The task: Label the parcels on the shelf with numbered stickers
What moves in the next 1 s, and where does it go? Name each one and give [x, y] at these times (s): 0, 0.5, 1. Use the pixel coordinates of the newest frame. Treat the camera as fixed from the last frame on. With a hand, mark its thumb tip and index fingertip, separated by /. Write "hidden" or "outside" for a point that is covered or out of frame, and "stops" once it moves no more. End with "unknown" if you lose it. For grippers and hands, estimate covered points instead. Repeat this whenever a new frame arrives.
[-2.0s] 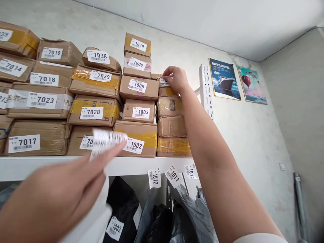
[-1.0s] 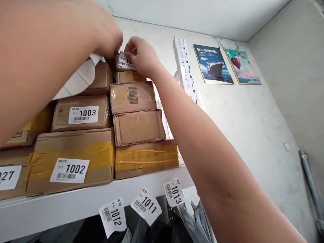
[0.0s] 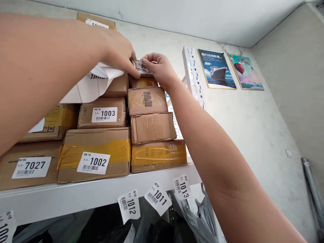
white sticker backing strip: [91, 84] [100, 83] [95, 81]
number sticker 1004: [143, 67] [159, 63] [178, 57]
left hand: [145, 79]/[135, 65] [146, 81]/[132, 67] [144, 79]/[128, 67]
right hand: [136, 58]/[143, 62] [155, 51]/[153, 64] [163, 49]/[160, 59]

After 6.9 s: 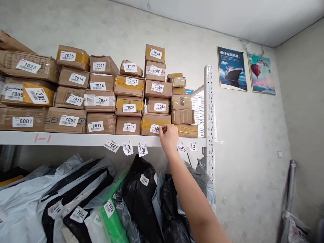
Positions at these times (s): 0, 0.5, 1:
white sticker backing strip: hidden [122, 184] [128, 160]

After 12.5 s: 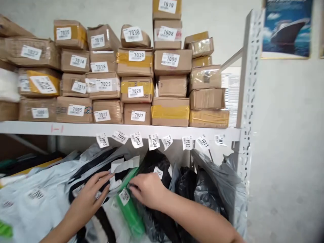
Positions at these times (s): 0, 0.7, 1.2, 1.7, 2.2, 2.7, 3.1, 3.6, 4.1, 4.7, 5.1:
number sticker 1009: [170, 60] [170, 60] [170, 60] [173, 59] [173, 59] [175, 60] [177, 59] [179, 61] [137, 66] [77, 142] [78, 137]
left hand: [110, 186]/[116, 174] [166, 63]/[158, 62] [162, 60]/[157, 61] [174, 49]/[161, 55] [168, 61]/[166, 59] [171, 60]/[170, 58] [172, 63]/[172, 62] [176, 63]/[176, 64] [140, 74]/[131, 68] [85, 149]/[74, 141] [83, 138]/[76, 136]
right hand: [134, 187]/[132, 184] [179, 60]/[181, 50] [173, 72]/[181, 52] [173, 71]/[181, 52] [173, 74]/[179, 54] [173, 74]/[182, 59] [174, 74]/[182, 60] [174, 73]/[182, 59] [172, 75]/[180, 58] [171, 74]/[176, 55] [170, 72]/[176, 55]

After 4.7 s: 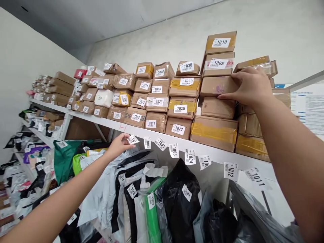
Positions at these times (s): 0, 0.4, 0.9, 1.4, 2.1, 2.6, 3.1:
left hand: [137, 146]/[131, 138] [137, 138]/[132, 135] [139, 144]/[135, 136] [138, 136]/[135, 136] [138, 135]/[130, 133] [139, 143]/[133, 143] [129, 141]/[123, 138]

